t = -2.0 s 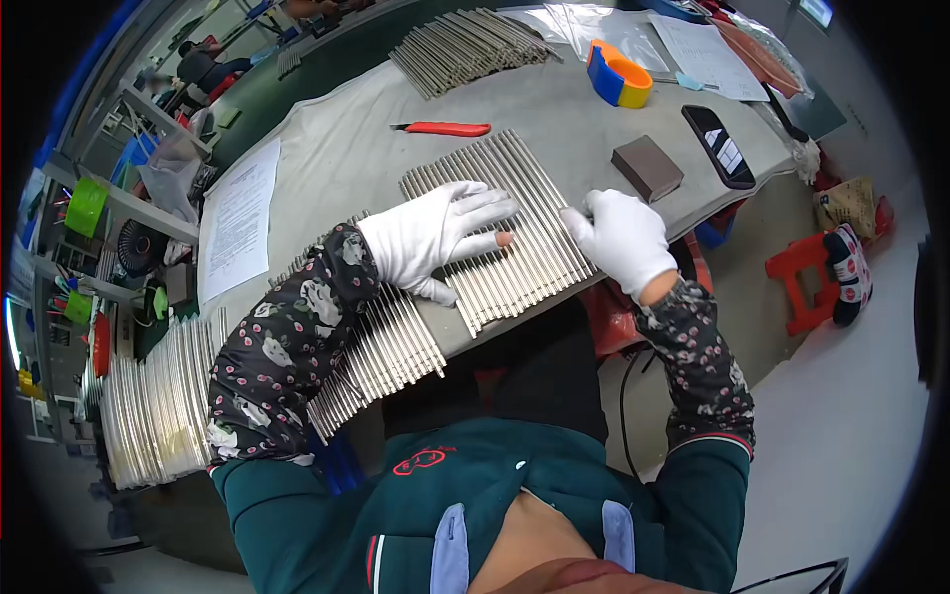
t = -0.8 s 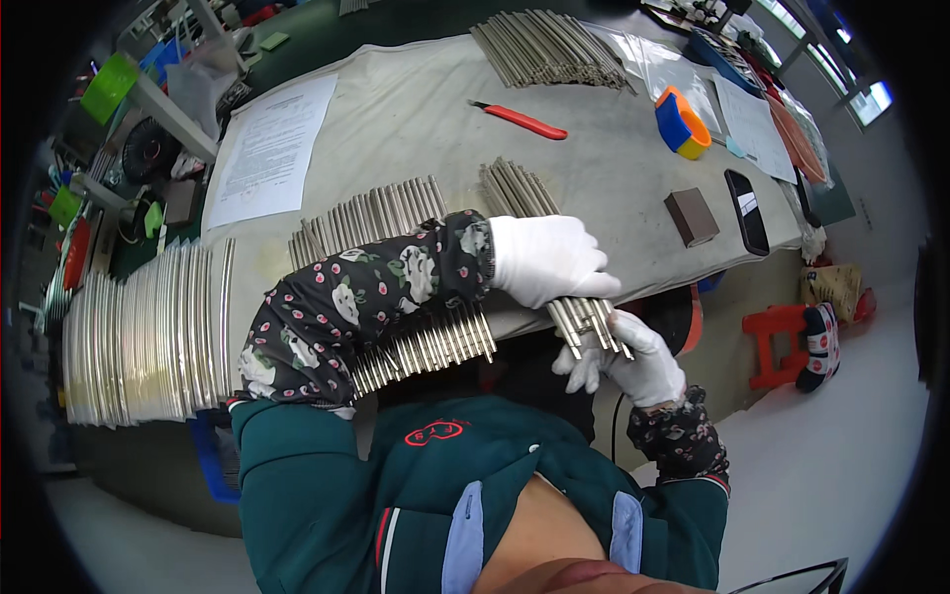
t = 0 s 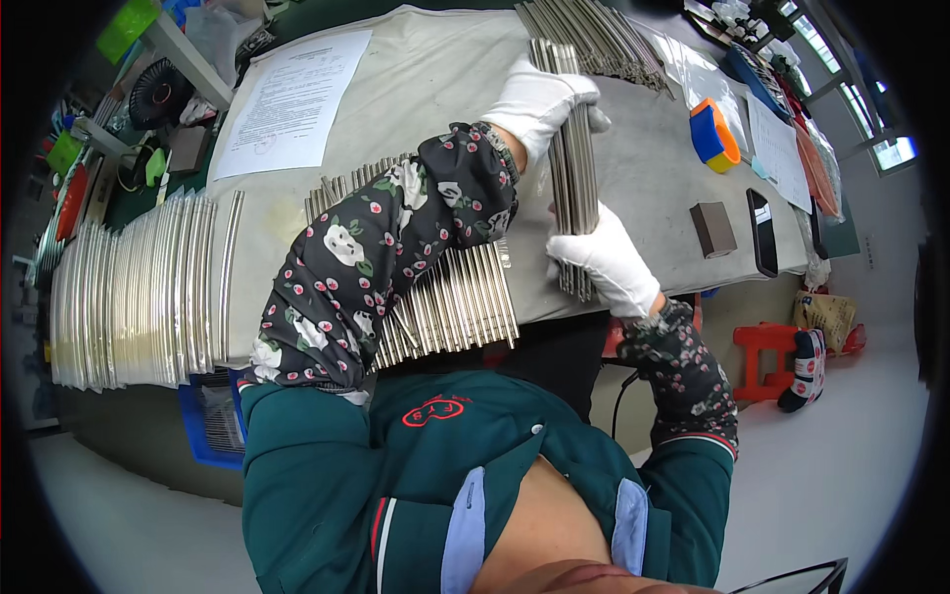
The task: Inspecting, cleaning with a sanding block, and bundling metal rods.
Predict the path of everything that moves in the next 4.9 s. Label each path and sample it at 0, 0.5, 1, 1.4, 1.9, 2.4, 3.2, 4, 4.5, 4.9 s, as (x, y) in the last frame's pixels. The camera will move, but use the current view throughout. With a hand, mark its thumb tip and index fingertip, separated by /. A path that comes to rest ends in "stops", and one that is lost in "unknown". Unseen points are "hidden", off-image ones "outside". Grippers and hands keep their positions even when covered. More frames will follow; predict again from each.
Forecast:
bundle of metal rods: (572, 171) (530, 241) (575, 224) (565, 224) (529, 222) (568, 196) (605, 202) (624, 199) (631, 191) (632, 209)
row of metal rods: (423, 275) (423, 275) (423, 275) (418, 258) (397, 259) (408, 250) (432, 250) stops
left hand: (600, 78)/(596, 77) (543, 269)/(566, 221) (592, 262)/(619, 207) (413, 251)/(401, 174) (363, 251)/(358, 194) (505, 253)/(539, 196) unknown
right hand: (549, 242)/(550, 209) (549, 278)/(584, 257) (634, 197)/(644, 207) (618, 193)/(644, 204) (570, 209)/(595, 206) (591, 222)/(593, 164) (572, 305)/(596, 223) (661, 272)/(680, 221) (663, 247)/(681, 194) (652, 271)/(685, 214)

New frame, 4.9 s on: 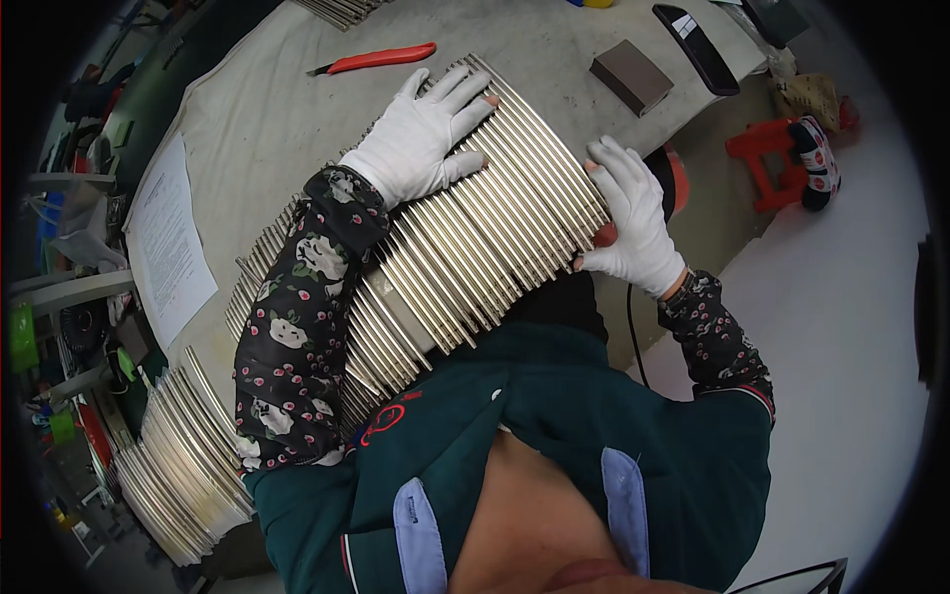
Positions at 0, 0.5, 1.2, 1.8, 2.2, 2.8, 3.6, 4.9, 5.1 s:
bundle of metal rods: (512, 186) (566, 197) (541, 201) (526, 198) (515, 197) (516, 200) (516, 205) (520, 242) (527, 219)
brown sanding block: (631, 76) (631, 76) (631, 76) (665, 183) (619, 177) (614, 172) (657, 156) (636, 98) (628, 93)
left hand: (479, 154)/(492, 95) (548, 166)/(560, 106) (544, 173)/(566, 118) unknown
right hand: (567, 268)/(590, 162) (630, 286)/(663, 217) (661, 153)/(683, 109) (654, 207)/(665, 143) (609, 202)/(612, 145) (607, 200)/(605, 144) (645, 173)/(658, 125) (632, 117)/(648, 76) (625, 113)/(640, 72)

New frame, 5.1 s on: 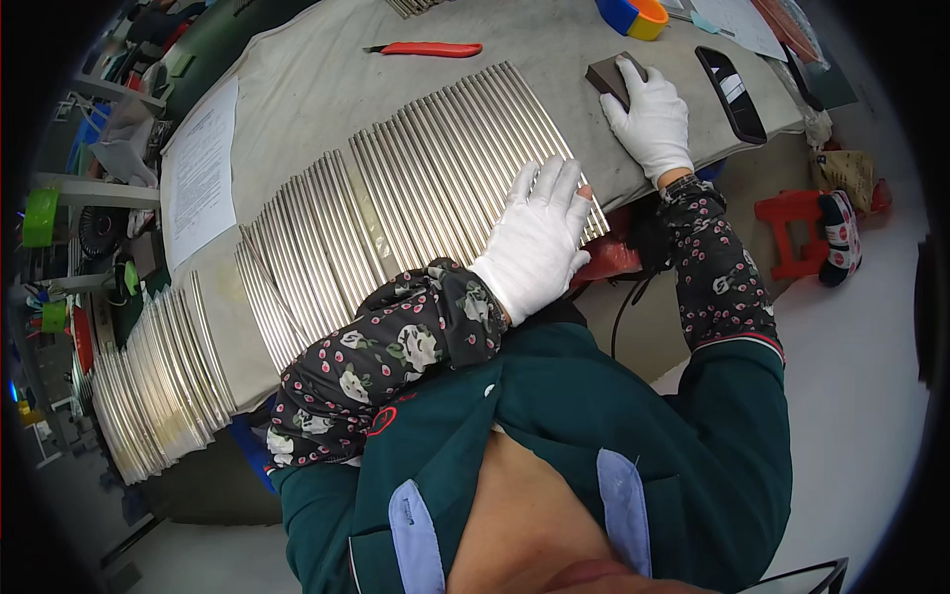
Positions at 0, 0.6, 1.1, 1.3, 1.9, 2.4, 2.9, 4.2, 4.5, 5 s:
bundle of metal rods: (490, 171) (498, 152) (487, 149) (470, 136) (477, 119) (476, 135) (483, 144) (530, 159) (533, 146) (531, 156)
left hand: (584, 256)/(584, 184) (585, 243)/(598, 173) (585, 252)/(603, 177) (581, 240)/(595, 165) (583, 221)/(591, 154) (580, 239)/(591, 170) (581, 247)/(594, 176) (540, 151)/(561, 106) (542, 142)/(564, 96) (541, 115)/(556, 73)
right hand: (604, 93)/(619, 57) (660, 94)/(682, 67) (577, 216)/(582, 193) unknown

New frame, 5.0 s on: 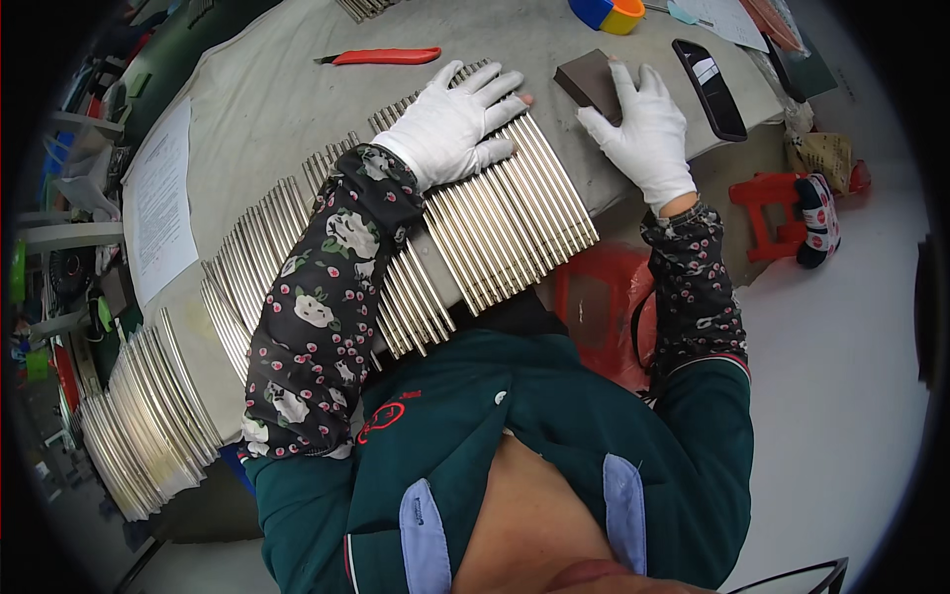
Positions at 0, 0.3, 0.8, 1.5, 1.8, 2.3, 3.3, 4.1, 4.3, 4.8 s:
bundle of metal rods: (497, 190) (499, 198) (502, 192) (502, 202) (490, 185) (491, 185) (475, 195) (511, 185) stops
row of metal rods: (304, 282) (304, 282) (304, 282) (304, 282) (304, 282) (304, 282) (304, 282) (328, 284) (331, 281) (336, 276)
brown sanding block: (592, 89) (626, 129) (642, 213) (629, 238) (639, 133) (600, 96) (610, 107) stops
left hand: (508, 145)/(524, 95) (506, 149)/(522, 100) (510, 144)/(525, 96) (512, 153)/(521, 103) (531, 267)/(541, 176) (492, 343)/(506, 240) (455, 343)/(432, 265) (503, 232)/(526, 180) (514, 225)/(539, 173) (507, 225)/(538, 175)
right hand: (586, 109)/(611, 57) (617, 153)/(634, 101) (624, 238)/(646, 180) (615, 261)/(619, 207) (621, 153)/(635, 106) (582, 120)/(596, 81) (505, 306)/(471, 234) (599, 200)/(583, 181) (604, 199)/(588, 182) (593, 247)/(587, 189)

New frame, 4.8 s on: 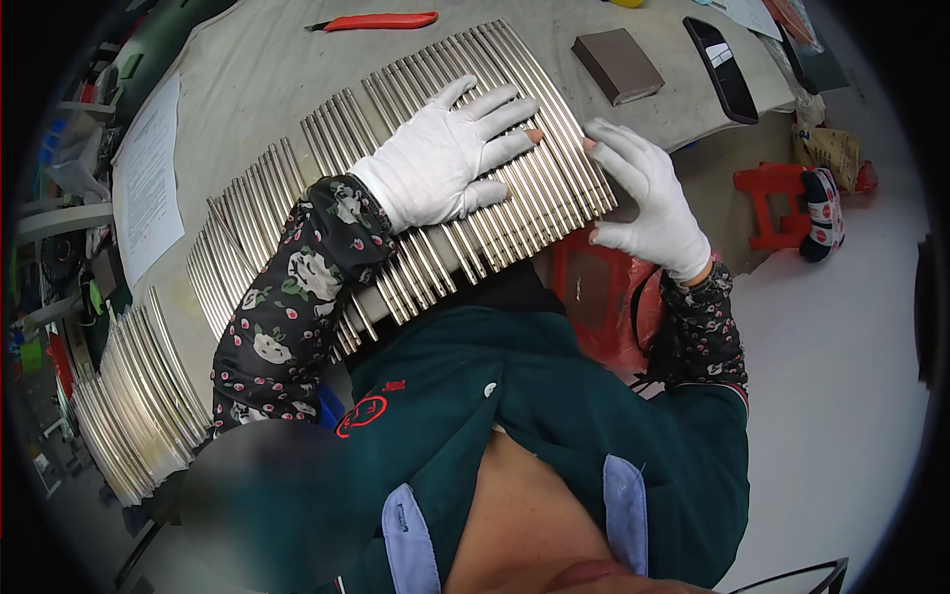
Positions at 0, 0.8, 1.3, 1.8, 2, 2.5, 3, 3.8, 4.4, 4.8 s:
bundle of metal rods: (512, 146) (495, 143) (495, 143) (495, 143) (495, 143) (495, 143) (495, 143) (495, 143) (472, 153) (454, 154)
row of metal rods: (312, 245) (272, 296) (274, 311) (261, 327) (253, 339) (252, 338) (229, 347) (225, 314) (235, 295) (271, 272)
left hand: (498, 185)/(534, 130) (243, 266)/(211, 214) (283, 268)/(257, 203) (295, 425)/(245, 358) (319, 439)/(264, 368) (267, 452)/(204, 394) (266, 454)/(220, 414) (268, 423)/(218, 358) (272, 398)/(244, 312) (297, 322)/(298, 221)
right hand: (597, 214)/(591, 146) (530, 265)/(534, 178) (401, 397)/(359, 335) (350, 390)/(288, 337) (343, 394)/(280, 345) (334, 407)/(266, 364) (289, 435)/(230, 391) (283, 414)/(231, 352) (325, 370)/(314, 258) (406, 322)/(386, 265)

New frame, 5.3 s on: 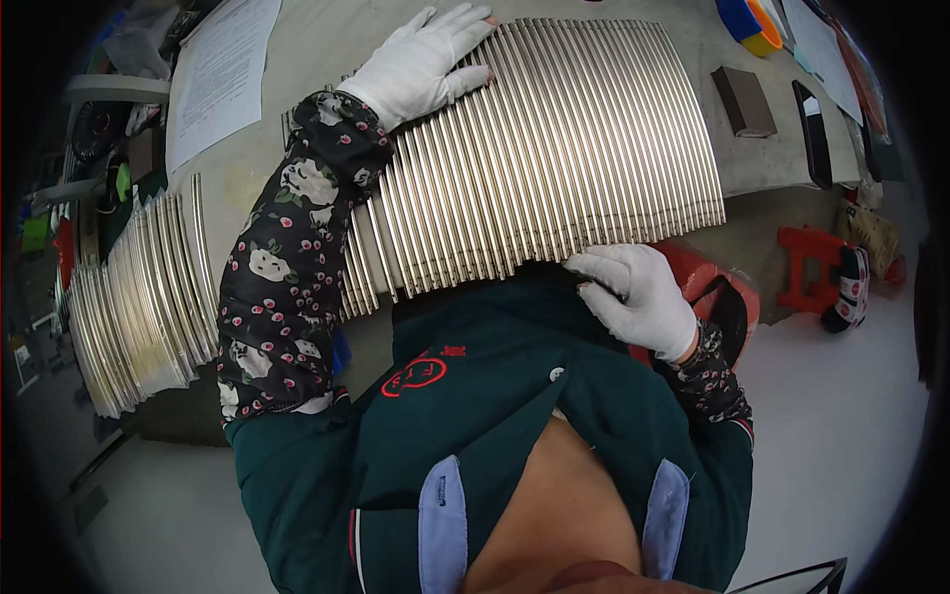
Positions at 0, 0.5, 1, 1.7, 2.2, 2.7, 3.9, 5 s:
bundle of metal rods: (631, 131) (631, 131) (631, 131) (631, 131) (631, 131) (631, 131) (668, 130) (720, 125)
row of metal rods: (438, 171) (420, 175) (429, 172) (413, 183) (412, 183) (425, 184) (471, 164) (575, 119)
left hand: (481, 75)/(488, 23) (473, 80)/(483, 29) (473, 83)/(485, 34) (470, 86)/(485, 38) (470, 85)/(486, 35) (484, 90)/(501, 37) (582, 93)/(611, 49) (663, 118)/(688, 79)
right hand: (585, 292)/(574, 268) (520, 327)/(486, 294) (515, 326)/(479, 290) (509, 332)/(474, 294) (506, 338)/(469, 292) (502, 344)/(466, 292) (605, 291)/(579, 250) (782, 126)/(806, 116)

